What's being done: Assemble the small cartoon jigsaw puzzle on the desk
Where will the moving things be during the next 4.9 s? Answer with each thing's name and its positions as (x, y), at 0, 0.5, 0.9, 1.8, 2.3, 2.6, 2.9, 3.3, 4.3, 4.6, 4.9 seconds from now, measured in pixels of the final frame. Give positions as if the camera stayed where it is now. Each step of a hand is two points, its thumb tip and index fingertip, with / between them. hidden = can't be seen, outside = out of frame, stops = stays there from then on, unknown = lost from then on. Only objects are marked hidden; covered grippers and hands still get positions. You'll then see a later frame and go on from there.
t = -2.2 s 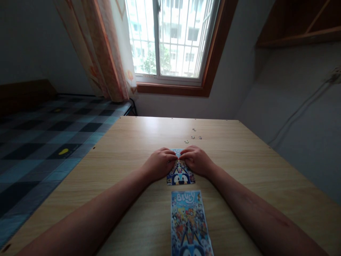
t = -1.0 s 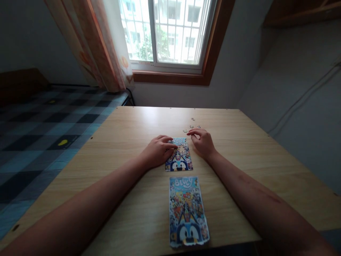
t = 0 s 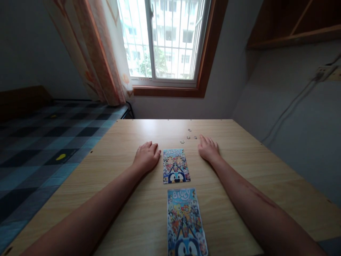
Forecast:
small jigsaw piece: (182, 142) (182, 142) (182, 142) (182, 142) (181, 143) (182, 143) (184, 144) (182, 147) (168, 156) stops
left hand: (159, 150)/(157, 146) (159, 150)/(157, 146) (160, 151)/(158, 146) (161, 152)/(158, 146) (160, 152)/(158, 148) (160, 152)/(158, 148) (160, 152)/(158, 147) (160, 152)/(158, 148) (164, 156)/(161, 147) stops
right hand: (200, 144)/(200, 135) (191, 143)/(192, 135) (183, 142)/(183, 140) (187, 141)/(181, 140) (181, 143)/(183, 142) (183, 142)/(185, 143) (184, 144)/(185, 145) (184, 148)/(183, 147) (171, 158)/(168, 155) stops

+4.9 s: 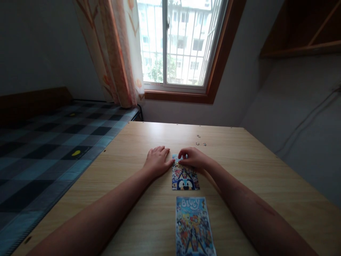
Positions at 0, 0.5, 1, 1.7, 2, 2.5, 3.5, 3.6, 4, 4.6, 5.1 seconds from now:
small jigsaw piece: (197, 144) (197, 144) (197, 144) (197, 144) (197, 144) (197, 144) (198, 144) (199, 144) (199, 144) (198, 147) (189, 160)
left hand: (173, 160)/(170, 151) (173, 160)/(170, 151) (173, 160)/(170, 151) (169, 160)/(177, 162) (169, 160)/(177, 165) (169, 161)/(178, 164) (165, 151)/(170, 143) (165, 151)/(170, 143) (165, 151)/(170, 143) (165, 151)/(170, 144) (176, 163)/(183, 163)
right hand: (180, 163)/(178, 160) (179, 166)/(177, 164) (180, 166)/(177, 164) (204, 135)/(203, 139) (210, 139)/(206, 137) (199, 145)/(198, 142) (197, 145)/(196, 144) (197, 145)/(196, 144) (198, 145)/(198, 144) (198, 146)/(197, 145) (190, 159)/(187, 154)

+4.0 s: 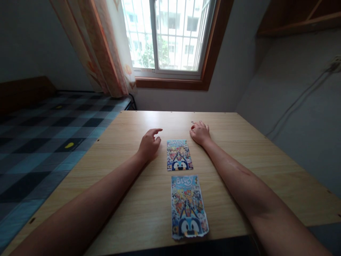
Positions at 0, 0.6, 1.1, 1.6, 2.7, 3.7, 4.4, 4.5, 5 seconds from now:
small jigsaw piece: (192, 129) (190, 131) (181, 143) (180, 144) (180, 146) hidden hidden hidden hidden
left hand: (158, 138)/(163, 130) (158, 138)/(163, 131) (169, 148)/(176, 148) (169, 149)/(177, 150) (164, 146)/(172, 145) (163, 143)/(168, 145) (161, 142)/(166, 140) stops
right hand: (191, 131)/(191, 130) (191, 131)/(190, 131) (183, 144)/(180, 140) (182, 144)/(179, 140) (182, 145)/(181, 149) (197, 135)/(195, 130) (193, 128)/(197, 123) (192, 126)/(196, 122) (192, 123)/(192, 124)

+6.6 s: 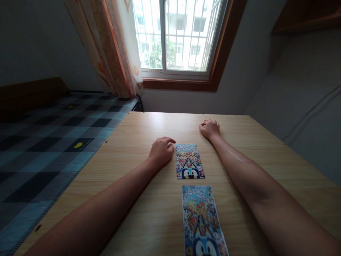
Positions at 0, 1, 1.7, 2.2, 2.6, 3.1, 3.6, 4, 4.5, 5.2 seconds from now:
small jigsaw piece: (201, 125) (197, 127) (198, 130) (198, 133) (195, 136) (186, 153) (183, 155) (184, 153) (183, 155) hidden
left hand: (170, 145)/(176, 144) (171, 145)/(176, 144) (169, 145)/(175, 145) (169, 145)/(175, 145) (169, 146)/(175, 145) (175, 148)/(177, 144) (176, 151)/(177, 143) (177, 151)/(177, 143) (180, 154)/(177, 142) (171, 140)/(173, 139)
right hand: (201, 125)/(201, 127) (199, 127)/(198, 127) (200, 130)/(198, 130) (202, 136)/(201, 136) (198, 140)/(198, 139) (186, 157)/(186, 151) (184, 158)/(185, 152) (185, 155)/(187, 149) (185, 156)/(189, 152) (199, 121)/(202, 126)

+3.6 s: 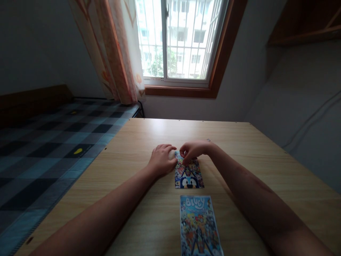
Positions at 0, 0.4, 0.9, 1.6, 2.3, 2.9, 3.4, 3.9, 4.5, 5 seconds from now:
small jigsaw piece: (209, 140) (209, 140) (209, 140) (209, 140) (209, 140) (208, 139) (210, 138) (209, 140) (211, 142) (211, 148)
left hand: (176, 159)/(176, 150) (176, 158)/(177, 150) (180, 162)/(177, 149) (171, 148)/(172, 146) (173, 150)/(172, 146) stops
right hand: (184, 166)/(185, 159) (185, 163)/(187, 157) (185, 164)/(188, 160) (199, 128)/(202, 133) (212, 133)/(211, 130) (207, 138)/(209, 139) (210, 139)/(210, 139) (210, 139)/(209, 138) (212, 142)/(211, 141) (209, 148)/(211, 145)

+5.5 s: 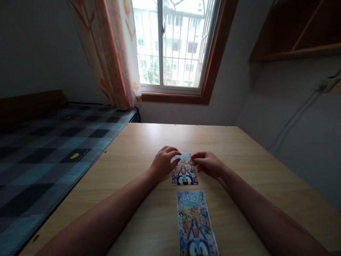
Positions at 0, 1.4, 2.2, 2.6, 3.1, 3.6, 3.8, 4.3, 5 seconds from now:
small jigsaw piece: (192, 159) (184, 160) (185, 163) (184, 163) hidden hidden hidden hidden hidden
left hand: (179, 158)/(181, 155) (183, 161)/(182, 160) (181, 164)/(181, 164) (181, 164)/(183, 163) (183, 167)/(185, 166) (181, 161)/(185, 159) (182, 164)/(186, 162) (176, 158)/(179, 150) (172, 157)/(168, 148)
right hand: (191, 160)/(192, 158) (187, 162)/(184, 162) (189, 164)/(186, 166) (189, 164)/(186, 167) (197, 157)/(189, 156) (196, 161)/(187, 162) (198, 159)/(188, 155) (194, 157)/(191, 147) (191, 160)/(191, 152)

